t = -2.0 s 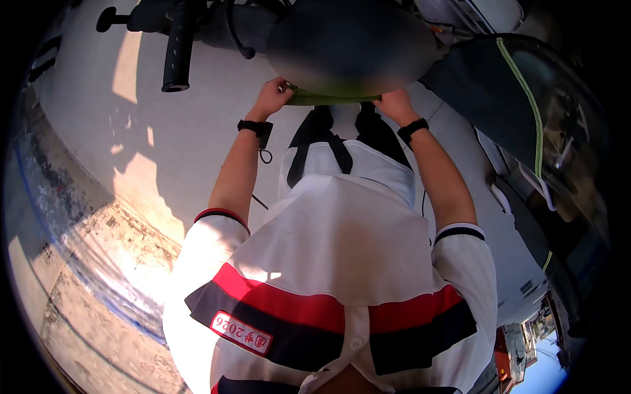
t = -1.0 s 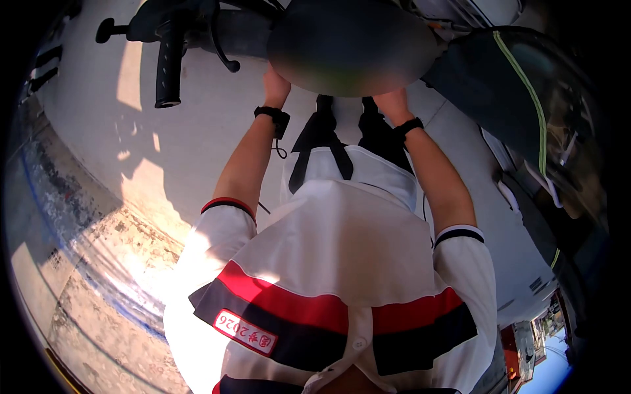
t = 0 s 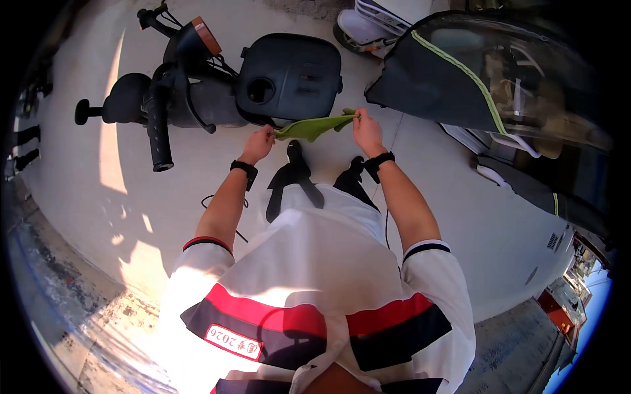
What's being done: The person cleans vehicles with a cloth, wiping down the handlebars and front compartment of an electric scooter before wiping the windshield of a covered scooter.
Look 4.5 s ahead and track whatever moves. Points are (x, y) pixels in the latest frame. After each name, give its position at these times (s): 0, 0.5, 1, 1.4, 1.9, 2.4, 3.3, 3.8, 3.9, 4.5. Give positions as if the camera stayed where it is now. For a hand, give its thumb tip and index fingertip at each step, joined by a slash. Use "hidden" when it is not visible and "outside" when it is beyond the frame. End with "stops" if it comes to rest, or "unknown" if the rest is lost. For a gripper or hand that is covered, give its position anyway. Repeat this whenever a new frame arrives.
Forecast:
green cleaning cloth: (314, 127) (405, 133) (460, 138) (468, 112) (441, 82) (436, 73) (468, 91) (500, 111) (501, 115) (514, 130)
left hand: (272, 135)/(271, 132) (361, 121)/(358, 118) (420, 121)/(418, 116) (428, 101)/(427, 96) (408, 54)/(407, 49) (406, 57)/(404, 53) (437, 45)/(434, 41) (485, 71)/(486, 64) (489, 76)/(490, 69) (514, 106)/(517, 102)
right hand: (354, 119)/(357, 114) (440, 141)/(440, 138) (484, 149)/(488, 144) (482, 127)/(492, 118) (471, 94)/(476, 88) (450, 93)/(461, 79) (495, 115)/(497, 113) (517, 143)/(516, 140) (518, 145)/(517, 143) (523, 147)/(522, 144)

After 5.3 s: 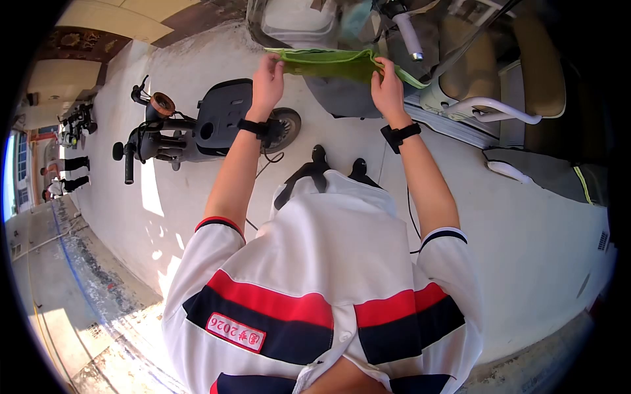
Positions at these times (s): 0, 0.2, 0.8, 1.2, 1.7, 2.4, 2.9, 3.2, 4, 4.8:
green cleaning cloth: (327, 64) (330, 50) outside (288, 5) outside outside outside outside outside (279, 28)
left hand: (281, 62)/(277, 57) (273, 53)/(269, 46) (265, 13)/(247, 0) (262, 11)/outside outside outside outside outside (265, 12)/outside (258, 40)/(249, 26)
right hand: (375, 72)/(377, 60) (381, 58)/(387, 45) (358, 7)/outside (317, 8)/outside outside outside unknown

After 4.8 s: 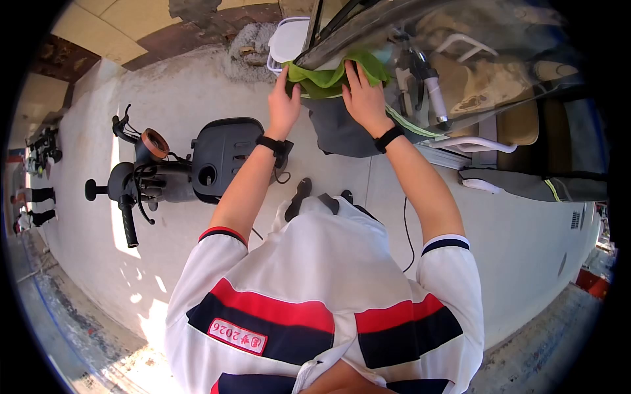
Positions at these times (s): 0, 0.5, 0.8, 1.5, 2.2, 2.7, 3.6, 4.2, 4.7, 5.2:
green cleaning cloth: (328, 79) (329, 94) (341, 89) (456, 88) (447, 89) (458, 62) (514, 48) outside (399, 30) (356, 63)
left hand: (297, 86)/(287, 68) (295, 92)/(288, 81) (299, 93)/(293, 85) (397, 63)/(394, 54) (409, 53)/(407, 47) (401, 36)/(398, 28) (445, 47)/(447, 15) (431, 19)/outside (369, 34)/(353, 3) (323, 64)/(307, 43)
right hand: (344, 86)/(347, 61) (360, 106)/(354, 86) (373, 104)/(381, 79) (482, 92)/(517, 90) (463, 88)/(495, 84) (470, 40)/(517, 44) unknown

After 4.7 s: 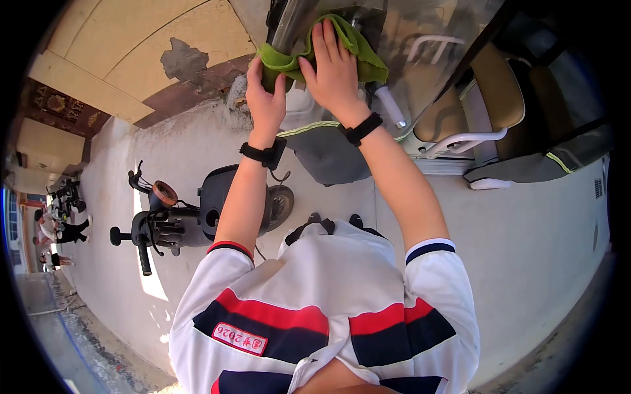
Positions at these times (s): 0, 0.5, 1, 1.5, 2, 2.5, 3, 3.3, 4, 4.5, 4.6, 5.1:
green cleaning cloth: (301, 61) (292, 99) (292, 117) (348, 86) (361, 74) (362, 107) (372, 135) (387, 130) (401, 126) (402, 149) (404, 154) (437, 136)
left hand: (282, 74)/(259, 56) (268, 108)/(251, 95) (268, 128)/(250, 113) (316, 98)/(302, 74) (334, 79)/(325, 52) (326, 116)/(319, 98) (341, 128)/(337, 115) (347, 105)/(345, 99) (371, 127)/(372, 117) (380, 152)/(386, 138) (381, 154)/(386, 141) (411, 128)/(416, 115)
right hand: (301, 61)/(317, 26) (300, 109)/(303, 82) (314, 131)/(311, 106) (370, 82)/(388, 54) (374, 79)/(383, 48) (384, 117)/(389, 102) (398, 142)/(403, 136) (421, 137)/(429, 133) (433, 115)/(438, 110) (426, 153)/(431, 147) (426, 160)/(431, 154) (466, 126)/(460, 117)

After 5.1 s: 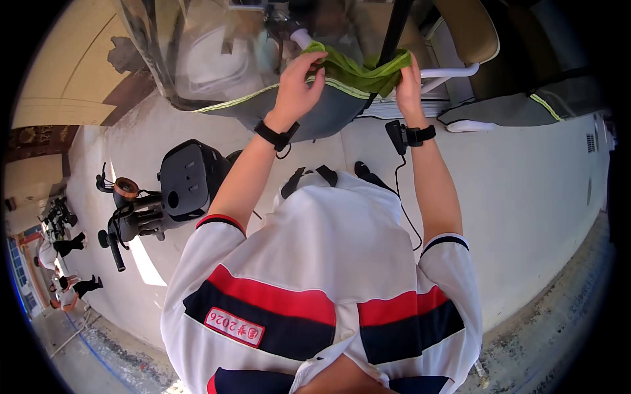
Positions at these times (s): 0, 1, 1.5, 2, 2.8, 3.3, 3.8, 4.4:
green cleaning cloth: (360, 74) (349, 114) (337, 115) (343, 130) (293, 131) (289, 136) (287, 134) (289, 120)
clear and grey canopy door flap: (271, 64) (300, 87) (281, 95) (281, 117) (250, 117) (249, 105) (257, 106) (254, 93)
left hand: (322, 70)/(324, 53) (334, 118)/(322, 102) (322, 109)/(305, 89) (346, 146)/(336, 114) (281, 153)/(267, 137) (275, 156)/(264, 142) (268, 145)/(256, 132) (265, 125)/(259, 111)
right hand: (402, 56)/(394, 47) (349, 103)/(336, 104) (340, 105)/(323, 101) (332, 133)/(330, 118) (296, 117)/(296, 101) (281, 108)/(281, 89) (294, 118)/(293, 111) (299, 104)/(296, 99)

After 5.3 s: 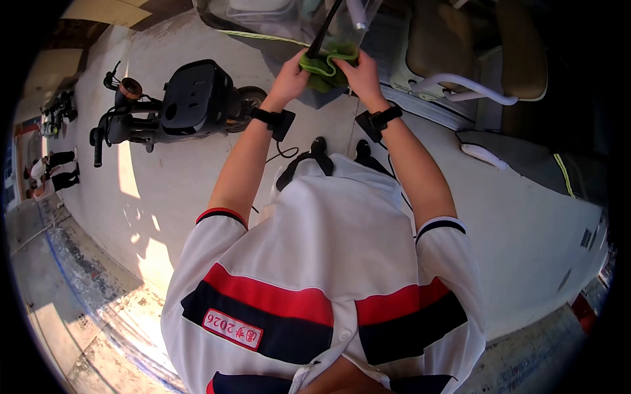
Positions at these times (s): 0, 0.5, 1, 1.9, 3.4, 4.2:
green cleaning cloth: (324, 69) (332, 74) (340, 77) (334, 76) (392, 84) (422, 56)
clear and grey canopy door flap: (291, 32) (297, 33) (308, 35) (296, 31) (323, 31) (317, 21)
left hand: (311, 65)/(318, 53) (319, 65)/(329, 54) (331, 71)/(340, 59) (321, 76)/(325, 62) (389, 92)/(386, 67) (420, 69)/(425, 33)
right hand: (333, 59)/(338, 50) (343, 75)/(344, 69) (349, 64)/(352, 60) (352, 70)/(349, 70) (403, 65)/(384, 70) (428, 51)/(423, 28)

